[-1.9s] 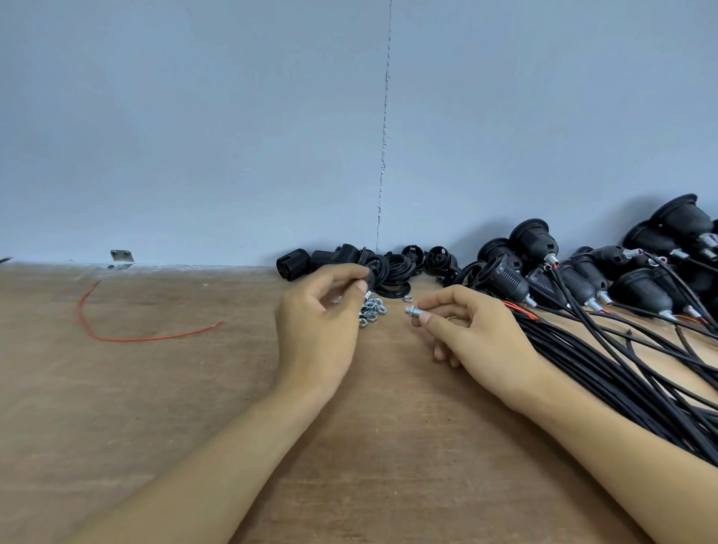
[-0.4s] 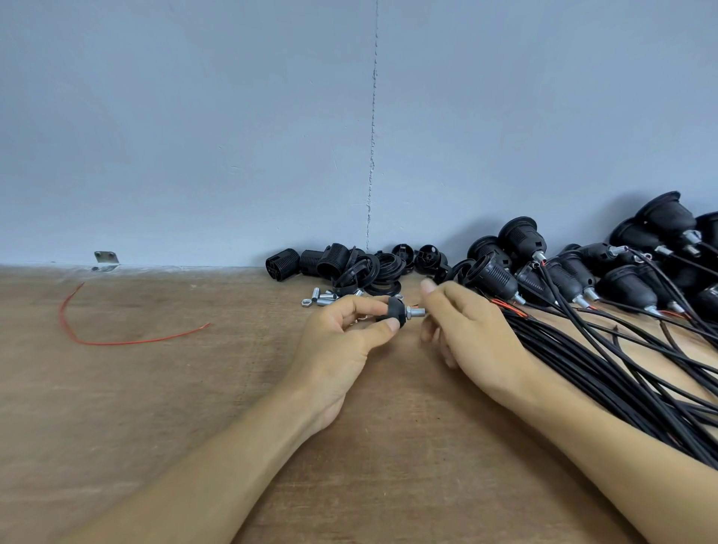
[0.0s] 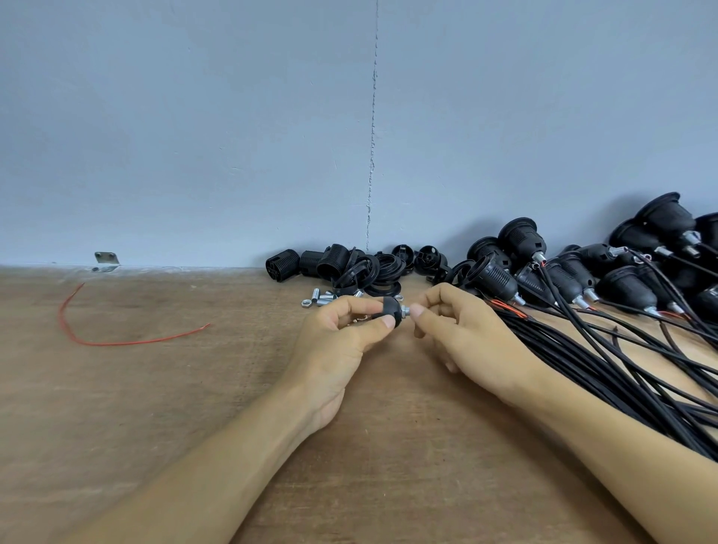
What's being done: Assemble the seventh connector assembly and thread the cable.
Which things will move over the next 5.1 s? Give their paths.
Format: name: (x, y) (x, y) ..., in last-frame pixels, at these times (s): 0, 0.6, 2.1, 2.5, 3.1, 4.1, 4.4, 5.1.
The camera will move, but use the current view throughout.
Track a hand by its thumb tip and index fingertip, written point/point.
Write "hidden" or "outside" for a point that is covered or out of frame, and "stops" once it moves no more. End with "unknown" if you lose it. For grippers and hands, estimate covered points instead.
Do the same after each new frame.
silver threaded metal tube: (407, 311) (422, 320) hidden (401, 312) (395, 323) (402, 320) (405, 319) (423, 327)
black domed socket cap: (390, 312) (402, 323) (382, 322) (365, 316) (346, 327) (381, 315) (399, 316) (411, 284)
black threaded socket body: (283, 265) (283, 265) (283, 265) (283, 265) (281, 264) (271, 267) (281, 261) (381, 314)
left hand: (392, 324)/(388, 311) (418, 347)/(395, 312) (408, 334)/(422, 300) (378, 327)/(397, 294) (291, 292)/(296, 283) (279, 281)/(270, 277) (290, 274)/(262, 253) (400, 318)/(383, 279)
right hand: (414, 296)/(415, 323) (415, 287)/(450, 338) (423, 288)/(442, 324) (399, 307)/(412, 341) (387, 326)/(398, 339) (392, 320)/(405, 337) (394, 319)/(404, 335) (425, 284)/(421, 308)

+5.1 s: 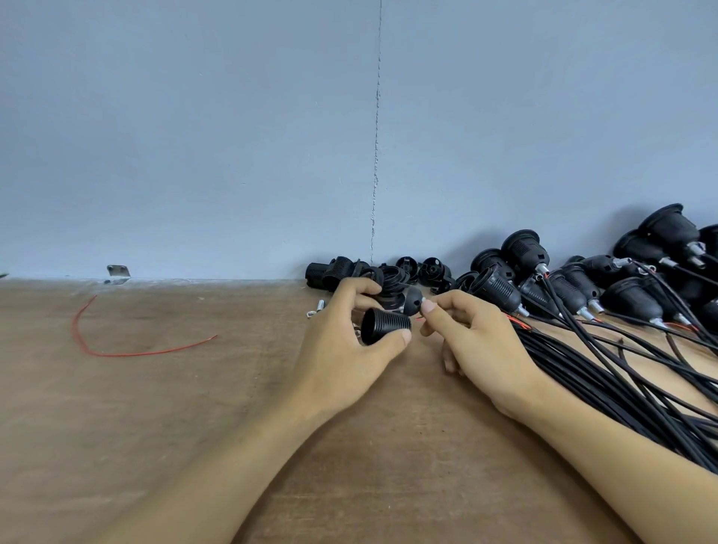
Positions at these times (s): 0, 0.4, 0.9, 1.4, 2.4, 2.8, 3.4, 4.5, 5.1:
silver threaded metal tube: (427, 339) (437, 343) (440, 347) hidden hidden hidden hidden hidden (458, 335)
black domed socket cap: (412, 301) (421, 335) (427, 350) (427, 350) (427, 350) (427, 350) (456, 343) (444, 338) (444, 326)
black threaded socket body: (385, 326) (382, 334) (374, 346) stops
black cable with red and black leads: hidden hidden (470, 323) (403, 312) (379, 299) (327, 290) (314, 293) (327, 295) (333, 294)
left hand: (404, 330)/(387, 292) (400, 345)/(372, 328) (383, 353)/(394, 325) (401, 307)/(404, 306) (367, 296)/(375, 296) (312, 282)/(326, 292) (322, 287)/(334, 300) (331, 287)/(345, 303) (337, 288)/(351, 295)
right hand: (428, 296)/(425, 320) (448, 315)/(443, 325) (475, 316)/(474, 309) (406, 320)/(399, 310) (422, 317)/(420, 308) (439, 310)/(437, 319) (447, 354)/(428, 325) (436, 355)/(428, 332) (427, 338)/(428, 309)

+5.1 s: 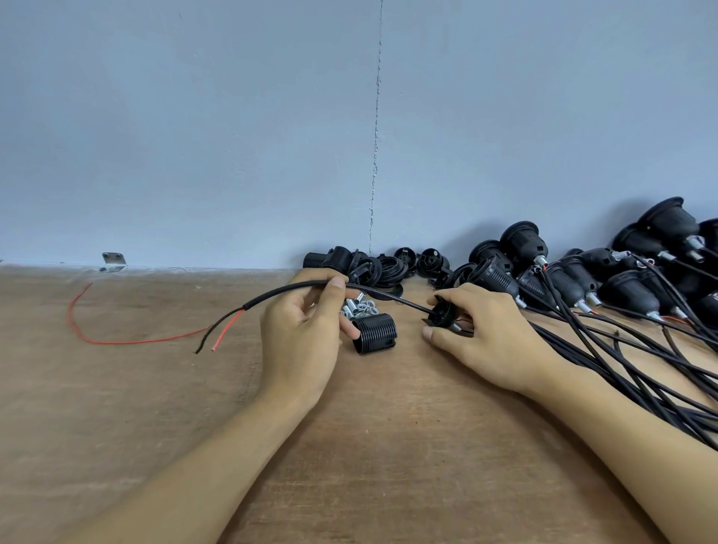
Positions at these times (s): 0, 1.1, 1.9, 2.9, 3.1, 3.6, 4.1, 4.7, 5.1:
silver threaded metal tube: (455, 326) (422, 309) (433, 302) (444, 324) hidden hidden hidden hidden hidden
black domed socket cap: (442, 314) (404, 301) (416, 295) (425, 322) (422, 334) (459, 317) (457, 321) (451, 329) (449, 330)
black threaded socket body: (375, 333) (375, 333) (375, 333) (365, 325) (356, 323) (383, 324) (386, 330) stops
black cable with red and black leads: (331, 284) (363, 303) (447, 305) (401, 328) (402, 328) (433, 311) (436, 315) (430, 324) (431, 324)
left hand: (335, 278)/(348, 285) (390, 295)/(397, 286) (366, 282)/(363, 297) (374, 323)/(372, 297) (365, 320)/(356, 289) (384, 344)/(387, 306) (397, 350)/(385, 313) (393, 346)/(377, 315) (396, 347)/(377, 317)
right hand: (424, 328)/(426, 300) (397, 324)/(400, 283) (407, 313)/(407, 273) (409, 333)/(408, 302) (407, 349)/(387, 315) (418, 307)/(419, 316) (412, 319)/(416, 324) (408, 329)/(418, 342) (405, 327)/(416, 341)

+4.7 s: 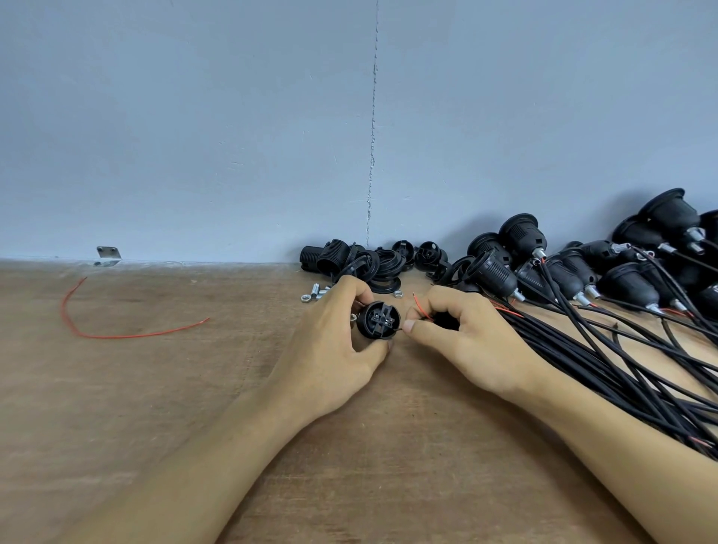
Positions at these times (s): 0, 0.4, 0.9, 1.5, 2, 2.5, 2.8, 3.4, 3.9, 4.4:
black domed socket cap: (445, 320) (445, 320) (436, 328) (441, 326) (438, 327) (440, 326) (439, 321) (444, 350) (443, 355) hidden
black cable with red and black leads: (427, 317) (428, 317) (421, 320) (426, 320) (424, 322) (423, 322) (419, 312) (424, 330) (425, 338) (386, 328)
left hand: (390, 339)/(374, 308) (393, 341)/(374, 310) (390, 341)/(381, 313) (394, 342)/(386, 313) (396, 342)/(380, 311) (397, 346)/(379, 311) (390, 343)/(385, 297) (386, 339)/(374, 304) (390, 336)/(385, 304) (379, 332)/(385, 307)
right hand: (405, 322)/(415, 335) (402, 320)/(413, 335) (402, 326)/(407, 334) (406, 324)/(405, 331) (404, 325)/(403, 332) (402, 324)/(397, 329) (397, 313)/(401, 311) (405, 293)/(391, 302) (393, 325)/(414, 342) (390, 334)/(404, 342)

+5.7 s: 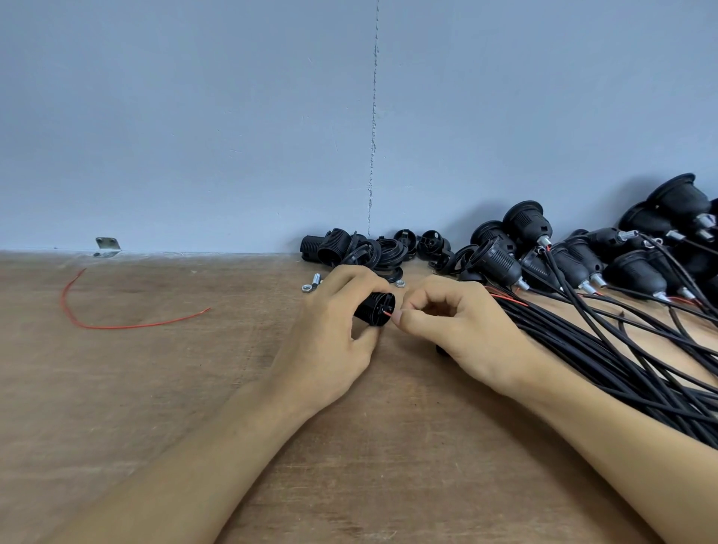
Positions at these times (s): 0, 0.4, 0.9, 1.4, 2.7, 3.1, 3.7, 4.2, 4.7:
black domed socket cap: (441, 349) (443, 348) hidden hidden hidden hidden hidden (447, 325) (403, 320)
black threaded socket body: (376, 308) (376, 308) (371, 313) (373, 320) (372, 323) (373, 324) (377, 327) (369, 308) (377, 297)
black cable with red and black leads: (390, 315) (395, 312) (395, 308) (397, 316) (400, 326) (405, 329) (405, 330) (529, 366) (495, 376)
left hand: (372, 323)/(395, 289) (369, 324)/(398, 290) (385, 328)/(394, 288) (392, 338)/(393, 296) (394, 344)/(392, 312) (396, 346)/(392, 309) (399, 349)/(391, 326) (397, 327)/(374, 288) (376, 288)/(374, 275)
right hand: (392, 318)/(407, 331) (396, 309)/(409, 324) (397, 302)/(400, 308) (399, 310)/(402, 319) (402, 316)/(402, 323) (406, 316)/(406, 327) (408, 319)/(407, 328) (431, 354)/(432, 310) (404, 312)/(395, 299)

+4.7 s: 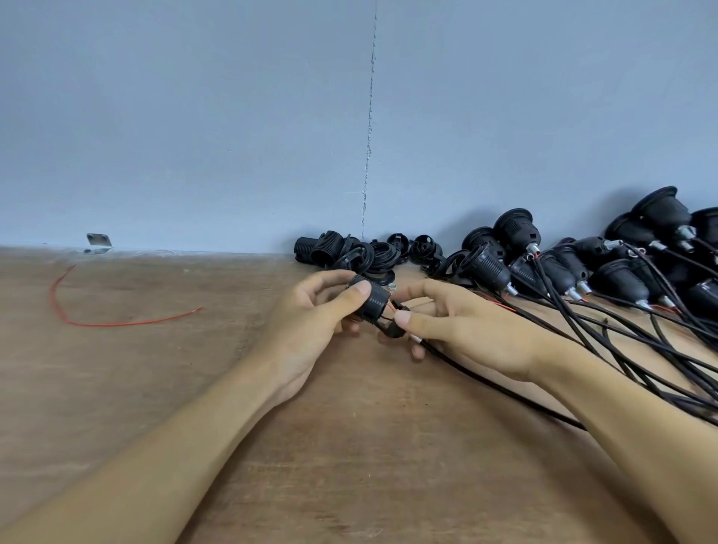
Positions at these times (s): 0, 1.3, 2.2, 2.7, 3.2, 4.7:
silver threaded metal tube: (415, 338) hidden hidden (427, 315) (432, 313) (432, 310)
black domed socket cap: (394, 322) (397, 320) (405, 319) (409, 311) (416, 310) (416, 300)
black threaded socket body: (369, 299) (370, 307) (374, 310) (383, 307) (391, 308) (391, 290)
black cable with red and black leads: (482, 379) (479, 383) (475, 383) (437, 320) (441, 316) (449, 316)
left hand: (368, 291)/(367, 278) (409, 344)/(388, 301) (408, 333)/(395, 301) (378, 328)/(376, 282) (353, 295)/(353, 277) (375, 290)/(381, 283)
right hand: (395, 315)/(387, 302) (393, 311)/(365, 286) (395, 307)/(371, 295) (400, 324)/(380, 285) (410, 328)/(388, 284) (408, 313)/(395, 269)

